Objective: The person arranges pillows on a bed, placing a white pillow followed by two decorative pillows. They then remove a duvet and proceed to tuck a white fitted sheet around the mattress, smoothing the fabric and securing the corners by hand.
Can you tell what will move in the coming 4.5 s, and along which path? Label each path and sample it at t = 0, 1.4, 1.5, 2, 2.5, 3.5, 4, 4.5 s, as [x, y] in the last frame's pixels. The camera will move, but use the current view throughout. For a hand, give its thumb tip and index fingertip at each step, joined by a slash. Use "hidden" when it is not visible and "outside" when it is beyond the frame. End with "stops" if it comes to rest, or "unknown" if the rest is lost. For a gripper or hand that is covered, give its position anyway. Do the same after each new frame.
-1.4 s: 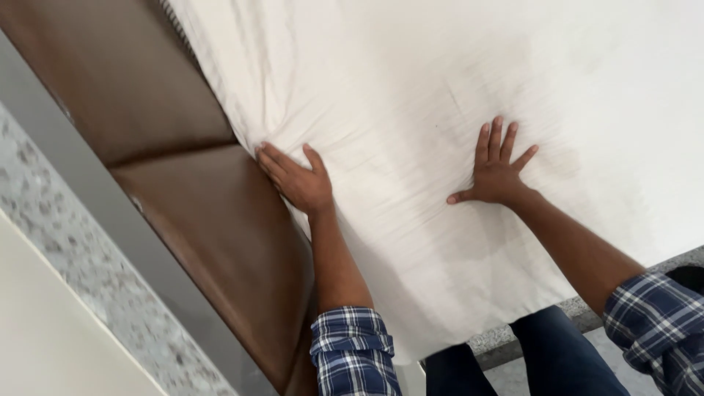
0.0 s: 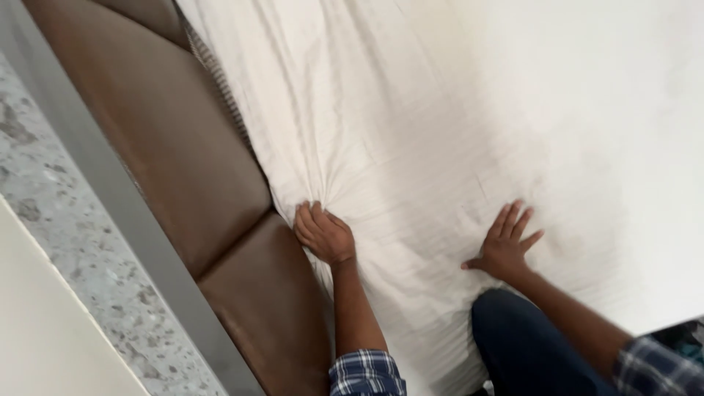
white fitted sheet: [456, 165] [423, 122] [411, 124] [409, 134] [411, 142] [387, 108] [387, 104] [379, 101]
left hand: [322, 213]/[317, 205] [322, 202]/[318, 180] [323, 202]/[319, 181] [331, 204]/[312, 190] [292, 177]/[264, 175] [302, 162]/[275, 161] [310, 163]/[281, 164] [291, 149]/[262, 147]
right hand: [457, 269]/[502, 213] [257, 84]/[267, 81] [235, 89]/[241, 94] [249, 162]/[261, 157] [266, 154]/[259, 156] [224, 117]/[219, 105] [225, 114]/[227, 123] [204, 104]/[219, 119]

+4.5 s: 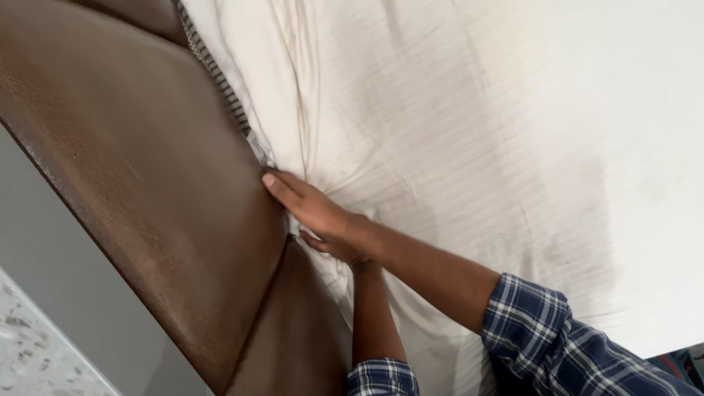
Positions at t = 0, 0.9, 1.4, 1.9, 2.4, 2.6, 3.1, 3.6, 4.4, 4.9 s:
white fitted sheet: [468, 165] [466, 168] [458, 161] [448, 166] [446, 163] [442, 165] [471, 161] [477, 149] [475, 144] [473, 138]
left hand: [349, 203]/[316, 200] [320, 214]/[302, 208] [325, 210]/[301, 205] [338, 208]/[314, 192] [349, 198]/[309, 196] [345, 200]/[306, 198] [320, 204]/[278, 205] [300, 181]/[256, 180] [292, 171]/[259, 149] [282, 138]/[242, 112]
right hand: [271, 177]/[275, 178] [336, 188]/[327, 164] [271, 119]/[266, 99] [233, 112]/[249, 108] [246, 137]/[242, 149] [240, 136]/[228, 149] [392, 163]/[388, 139] [426, 159]/[414, 137] [420, 157]/[409, 135] [428, 156]/[415, 135]

